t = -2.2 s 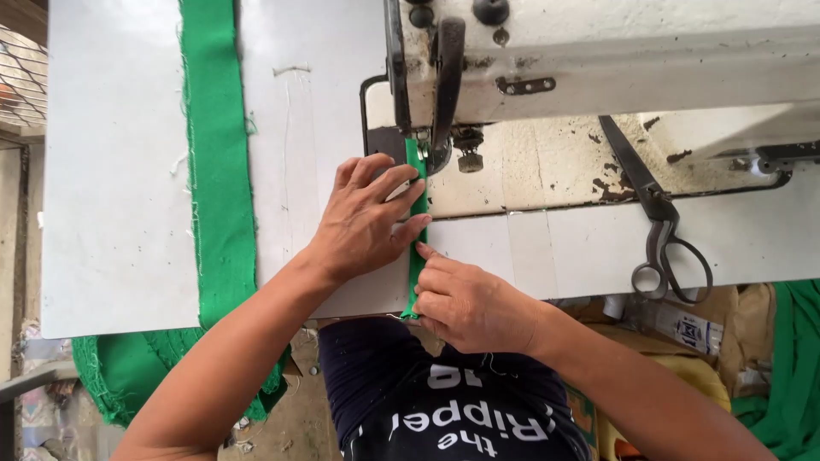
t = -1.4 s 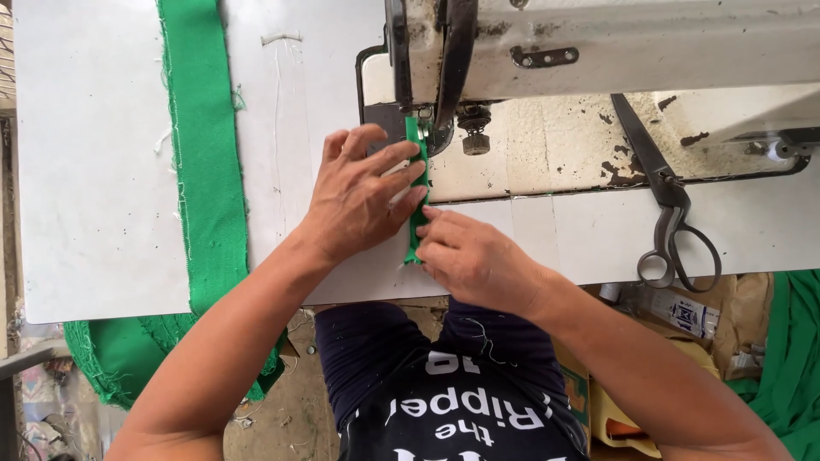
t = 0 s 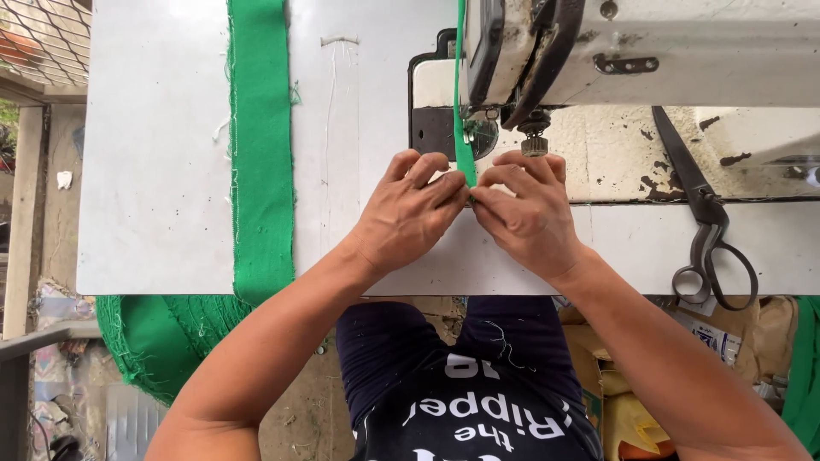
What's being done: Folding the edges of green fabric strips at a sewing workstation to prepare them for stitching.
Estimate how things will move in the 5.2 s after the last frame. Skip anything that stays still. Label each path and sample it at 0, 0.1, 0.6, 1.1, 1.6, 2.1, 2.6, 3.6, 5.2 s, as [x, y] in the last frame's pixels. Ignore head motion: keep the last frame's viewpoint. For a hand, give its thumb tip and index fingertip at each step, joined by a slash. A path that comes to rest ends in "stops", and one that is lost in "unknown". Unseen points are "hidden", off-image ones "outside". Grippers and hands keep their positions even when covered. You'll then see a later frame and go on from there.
narrow stitched green fabric strip: [463, 134] [460, 126] [461, 121] [461, 105] [458, 55] outside stops
green fabric strip: [261, 147] [261, 147] [261, 147] [261, 147] [261, 147] [268, 206] [263, 199] [204, 125] [405, 249]
wide green fabric strip: hidden hidden hidden hidden hidden hidden hidden [250, 231] [223, 168]
left hand: [461, 194]/[463, 195] [466, 199]/[468, 199] [455, 216]/[463, 201] [450, 190]/[457, 173] [462, 169]/[451, 135] [290, 218]/[259, 202] [289, 212]/[263, 220] [131, 124]/[173, 105] [415, 244]/[407, 217]
right hand: [469, 194]/[475, 196] [468, 201]/[477, 207] [464, 223]/[473, 206] [460, 198]/[465, 170] [476, 240]/[485, 203] [488, 228]/[497, 202] [508, 220]/[507, 206] [508, 222]/[503, 211] [422, 340]/[413, 327]

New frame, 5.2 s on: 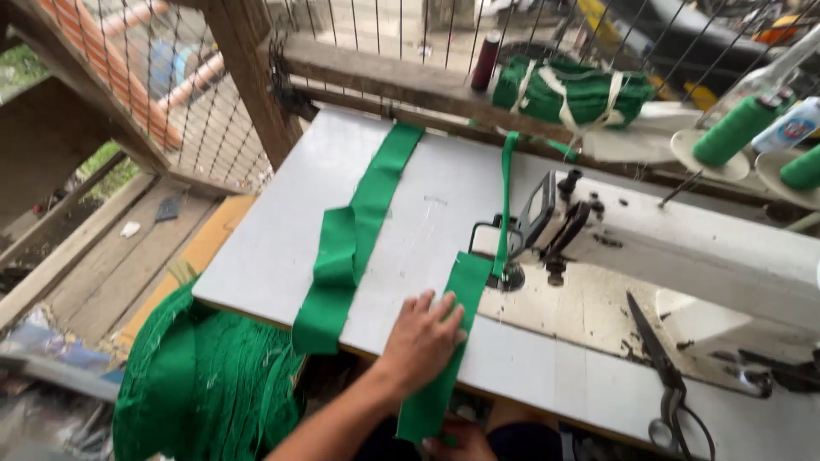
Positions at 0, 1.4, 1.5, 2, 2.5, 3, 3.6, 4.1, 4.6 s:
green fabric strip: [446, 339] [511, 423] [520, 425] [518, 413] [543, 431] [535, 421] [528, 401] [541, 414] [575, 391]
left hand: [460, 332]/[460, 311] [515, 414]/[516, 405] [524, 416]/[527, 405] [534, 413]/[548, 391] [547, 449]/[565, 428] [538, 415]/[554, 404] [545, 418]/[544, 392] [510, 394]/[539, 395] [566, 413]/[565, 390]
right hand: [426, 443]/[418, 430] [514, 443]/[511, 421] [513, 432]/[513, 418] [526, 415]/[514, 406] [540, 428]/[561, 424] [558, 409]/[553, 409] [549, 417]/[545, 403] [565, 401]/[559, 391] [569, 379]/[578, 371]

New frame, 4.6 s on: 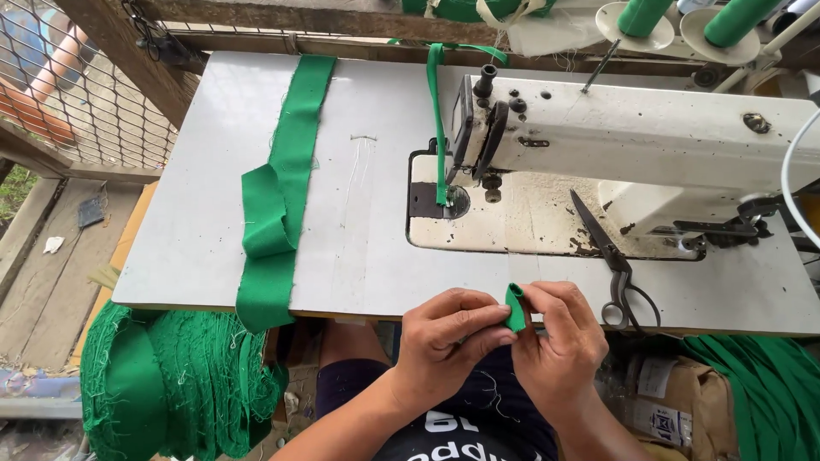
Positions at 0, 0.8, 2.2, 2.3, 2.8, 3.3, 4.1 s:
green fabric strip: [515, 310] [499, 307] [489, 300] [489, 299] [481, 297] [466, 293] [439, 320]
left hand: [510, 333]/[506, 311] [490, 303]/[478, 299] [482, 322]/[488, 305] [477, 317]/[486, 301] [474, 304]/[480, 293] [466, 303]/[473, 293] [456, 316]/[456, 311]
right hand: [512, 299]/[520, 288] [515, 300]/[527, 304] [492, 307]/[502, 307] [493, 307]/[503, 307] [487, 305]/[490, 304] [472, 303]/[473, 299] [467, 327]/[458, 308]

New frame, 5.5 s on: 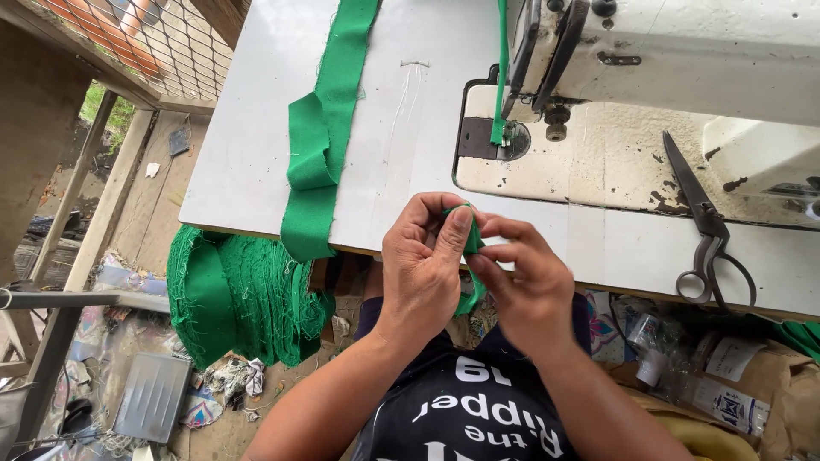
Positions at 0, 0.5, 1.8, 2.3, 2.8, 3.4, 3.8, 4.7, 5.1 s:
green fabric strip: [471, 250] [481, 261] [471, 252] [471, 256] [494, 244] [503, 239] [510, 243] [504, 243] [499, 243]
left hand: [466, 210]/[469, 214] [474, 222]/[473, 201] [474, 201]/[475, 162] [486, 207]/[484, 164] [485, 166]/[501, 139] [495, 158]/[497, 154] [505, 172]/[500, 158] [511, 191]/[497, 169] [506, 183]/[499, 165]
right hand: [467, 256]/[471, 258] [492, 272]/[495, 262] [477, 253]/[483, 246] [485, 257]/[479, 243] [495, 221]/[501, 201] [509, 193]/[505, 188] [517, 189]/[508, 188] [506, 204]/[500, 180] [508, 199]/[503, 170]

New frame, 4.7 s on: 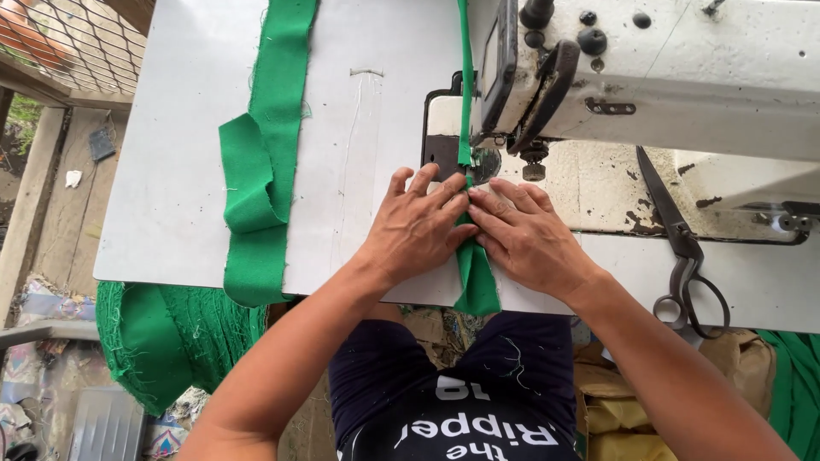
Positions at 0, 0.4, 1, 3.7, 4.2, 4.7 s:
green fabric strip: [474, 278] [469, 276] [470, 274] [456, 365] [464, 274] [450, 325]
left hand: [480, 227]/[462, 199] [473, 215]/[465, 194] [465, 201]/[469, 180] unknown
right hand: [475, 237]/[467, 210] [476, 230]/[469, 198] [480, 221]/[476, 194] outside [452, 343]/[457, 329] [471, 412]/[470, 416]

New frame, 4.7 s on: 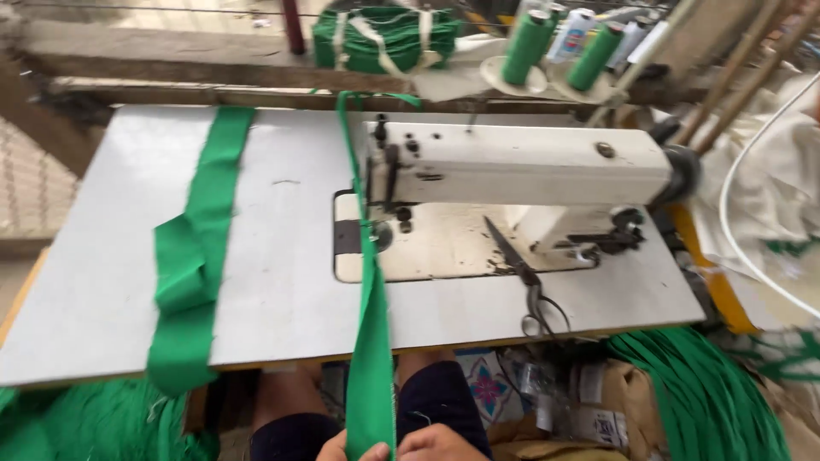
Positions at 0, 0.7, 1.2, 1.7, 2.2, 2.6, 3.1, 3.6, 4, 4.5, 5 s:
green fabric strip: [370, 378] [378, 383] [383, 389] [375, 374] [375, 371] [376, 372] [371, 365] [383, 363] [390, 369] [384, 350] [384, 351]
left hand: [386, 443]/[386, 436] [366, 444]/outside [376, 459]/outside [380, 460]/outside outside outside outside/[365, 450] outside/[386, 457] [389, 370]/[386, 365] [398, 363]/[378, 373] [385, 373]/[375, 375]
right hand: [399, 458]/outside [394, 450]/[402, 460] [394, 454]/outside outside outside/[382, 454] outside/[382, 456] outside [396, 440]/[385, 435] [405, 445]/[393, 439] [412, 443]/[401, 441] [414, 432]/[409, 445]

